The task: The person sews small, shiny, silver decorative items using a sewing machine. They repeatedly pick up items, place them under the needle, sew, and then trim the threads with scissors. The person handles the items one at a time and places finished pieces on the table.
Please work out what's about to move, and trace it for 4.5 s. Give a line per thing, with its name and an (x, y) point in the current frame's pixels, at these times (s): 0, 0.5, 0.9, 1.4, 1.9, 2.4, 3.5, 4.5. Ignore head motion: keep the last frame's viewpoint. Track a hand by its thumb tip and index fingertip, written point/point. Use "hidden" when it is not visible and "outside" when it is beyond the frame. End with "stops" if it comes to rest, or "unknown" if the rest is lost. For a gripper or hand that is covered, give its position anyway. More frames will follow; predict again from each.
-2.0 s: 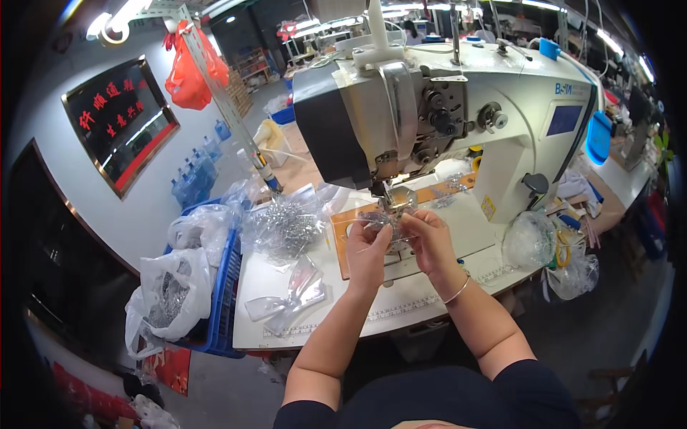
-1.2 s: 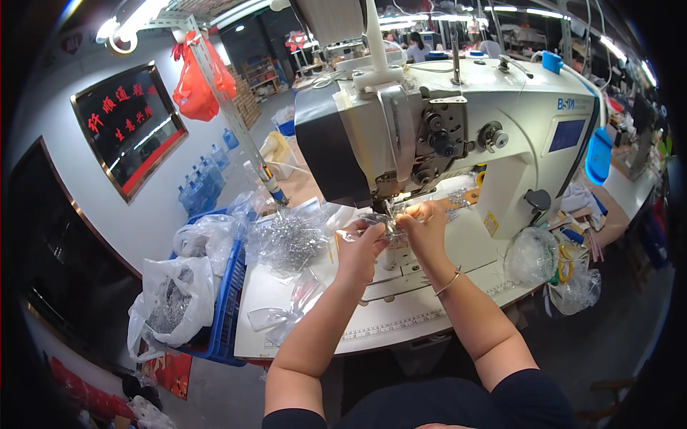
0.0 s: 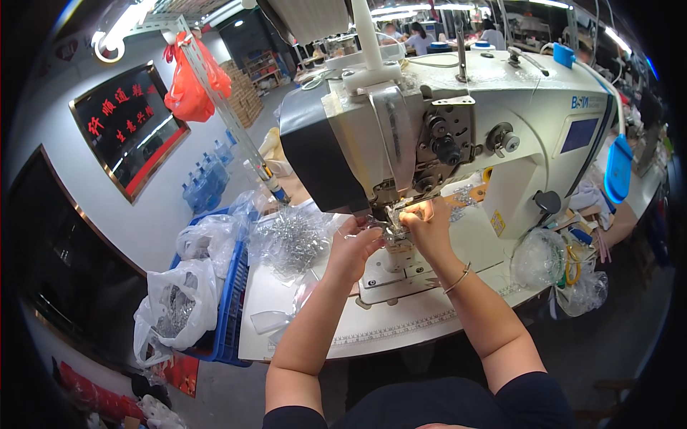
silver rhinestone bow on clear plastic strap: (389, 228) (391, 228) (390, 228) (399, 288) (382, 298) (382, 303) (373, 344) (379, 340)
small thread snips with blue-green handle: hidden hidden hidden (457, 280) (444, 282) (413, 293) (411, 335) (413, 327)
left hand: (378, 229)/(374, 216) (381, 231)/(376, 222) (380, 231)/(375, 222) (389, 298)/(383, 276) (377, 303)/(371, 284) (377, 307)/(371, 290) (382, 361)/(387, 364) (385, 364)/(392, 367)
right hand: (404, 218)/(407, 214) (403, 214)/(405, 211) (404, 217)/(407, 214) (416, 284)/(419, 275) (459, 290)/(457, 276) (418, 301)/(422, 293) (417, 345)/(424, 330) (399, 343)/(391, 343)

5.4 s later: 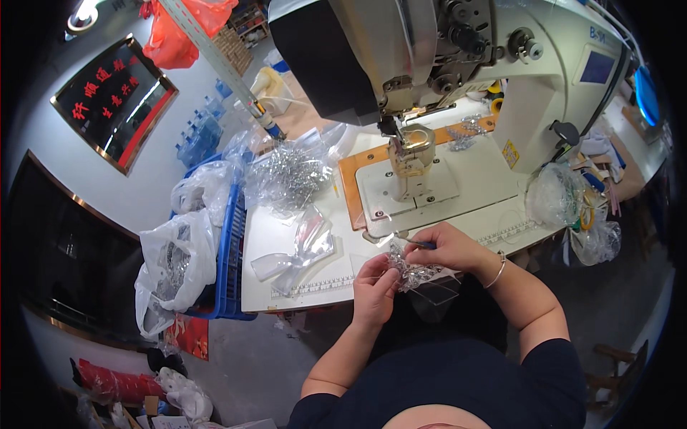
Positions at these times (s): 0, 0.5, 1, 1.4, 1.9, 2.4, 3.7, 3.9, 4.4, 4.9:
silver rhinestone bow on clear plastic strap: (408, 270) (391, 241) (401, 244) (406, 246) (399, 239) (403, 243) (394, 248) (397, 249) (405, 247) (399, 245)
small thread snips with blue-green handle: (420, 243) (489, 203) stops
left hand: (392, 271)/(386, 255) (376, 252)/(370, 240) (394, 255)/(384, 233) (400, 256)/(389, 235) (395, 249)/(390, 231) (383, 246)/(393, 229) (394, 255)/(381, 239) (396, 256)/(383, 239) (394, 258)/(389, 237) (386, 254)/(386, 235)
right hand: (411, 256)/(412, 255) (444, 260)/(446, 242) (419, 253)/(415, 243) (420, 256)/(419, 246) (421, 240)/(428, 229) (416, 239)/(420, 232) (420, 251)/(420, 219) (419, 245)/(419, 224) (424, 242)/(426, 220) (419, 239)/(423, 218)

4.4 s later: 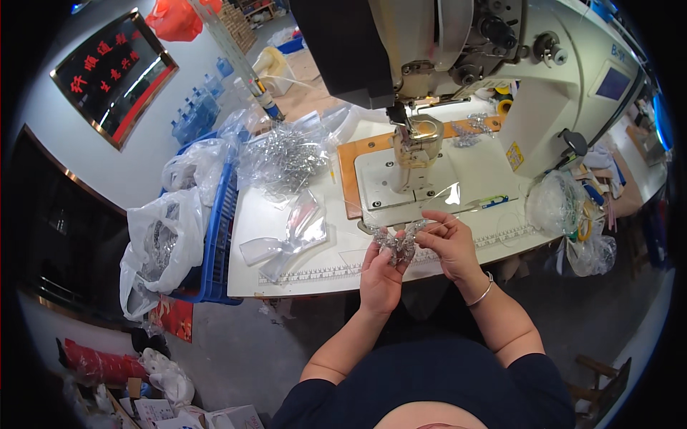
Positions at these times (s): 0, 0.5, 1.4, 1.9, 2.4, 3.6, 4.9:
silver rhinestone bow on clear plastic strap: (399, 240) (393, 238) (391, 235) (387, 239) (383, 238) (395, 243) (396, 156)
left hand: (388, 251)/(384, 229) (380, 246)/(380, 227) (391, 245)/(381, 224) (392, 246)/(377, 227) (382, 245)/(369, 226) (399, 287)/(383, 226) (401, 154)/(389, 144)
right hand: (419, 236)/(423, 215) (415, 233)/(420, 212) (412, 230)/(418, 209) (410, 238)/(417, 216) (442, 238)/(457, 222) (422, 237)/(421, 224) (422, 154)/(419, 157)

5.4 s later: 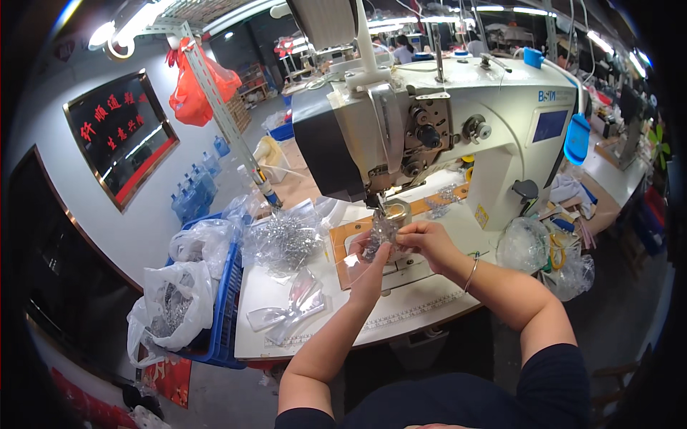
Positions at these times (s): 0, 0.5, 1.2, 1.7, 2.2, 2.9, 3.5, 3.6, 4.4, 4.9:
silver rhinestone bow on clear plastic strap: (382, 233) (391, 225) (380, 240) (380, 221) stops
left hand: (386, 245)/(371, 232) (385, 234)/(384, 229) (371, 248)/(372, 241) (374, 225)/(368, 219) (374, 222)/(367, 218) (373, 216)/(361, 209) stops
right hand: (400, 237)/(400, 234) (411, 226)/(405, 228) (397, 237)/(395, 240) (398, 213)/(398, 216) (396, 210)/(397, 213) stops

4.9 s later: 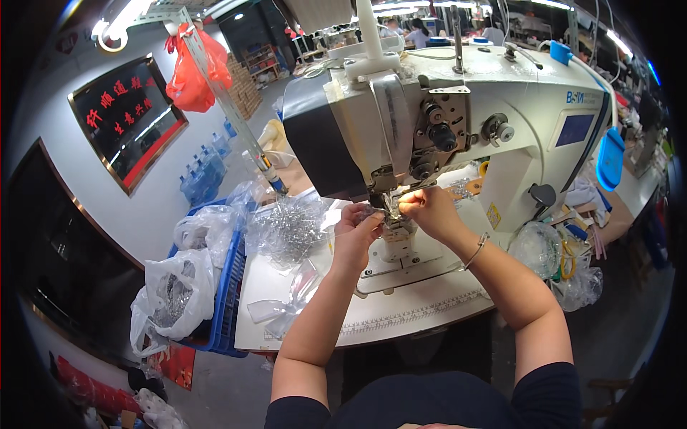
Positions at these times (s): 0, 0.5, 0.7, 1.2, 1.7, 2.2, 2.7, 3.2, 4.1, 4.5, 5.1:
silver rhinestone bow on clear plastic strap: (389, 216) (386, 215) (378, 206) (362, 203) (363, 205) (364, 203) (336, 204) (319, 263) (358, 290) (356, 294) (363, 297)
small thread snips with blue-green handle: (469, 275) (469, 275) (469, 275) (469, 275) (453, 223) (431, 205) (453, 207) (430, 289) (373, 296) (370, 295) (376, 298)
left hand: (378, 215)/(365, 205) (370, 214)/(367, 204) (369, 196)/(369, 193) (358, 196)/(352, 193) (352, 198)/(348, 197) (346, 196)/(352, 191) (331, 199)/(326, 197) (311, 268)/(303, 263) (338, 297)/(332, 288) (335, 299)/(331, 290) (342, 299)/(340, 290)
right hand: (404, 206)/(404, 207) (406, 211)/(407, 211) (408, 192)/(411, 186) (449, 224)/(448, 217) (436, 230)/(436, 218) (400, 210)/(414, 209) (431, 211)/(436, 207) (424, 290)/(423, 278) (382, 300)/(380, 287) (389, 298)/(386, 287) (392, 301)/(386, 291)

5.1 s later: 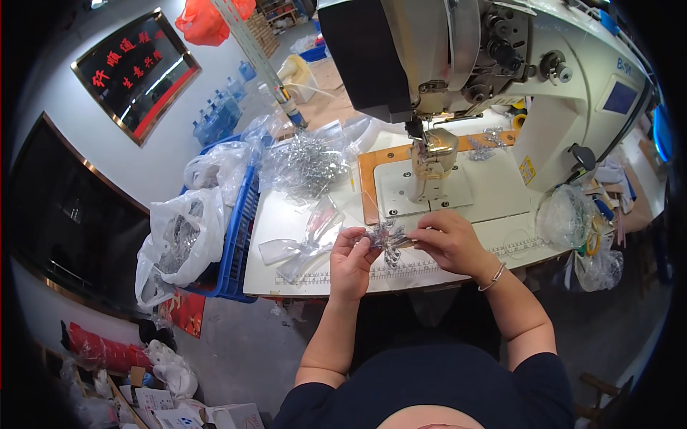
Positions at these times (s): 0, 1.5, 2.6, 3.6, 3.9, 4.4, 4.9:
silver rhinestone bow on clear plastic strap: (388, 239) (395, 265) (400, 263) (392, 261) (379, 237) (362, 231) (393, 241)
small thread snips with blue-green handle: (410, 239) (433, 248) (462, 237) (454, 247) (426, 242) (429, 231) (429, 227)
left hand: (364, 240)/(363, 230) (395, 286)/(402, 289) (389, 274)/(401, 278) (384, 270)/(386, 271) (377, 247)/(369, 236) (369, 241)/(365, 228) (390, 255)/(390, 241)
right hand: (420, 247)/(415, 234) (432, 263)/(428, 247) (463, 238)/(449, 229) (445, 252)/(448, 240) (415, 251)/(422, 226) (422, 238)/(423, 224) (421, 245)/(423, 229)

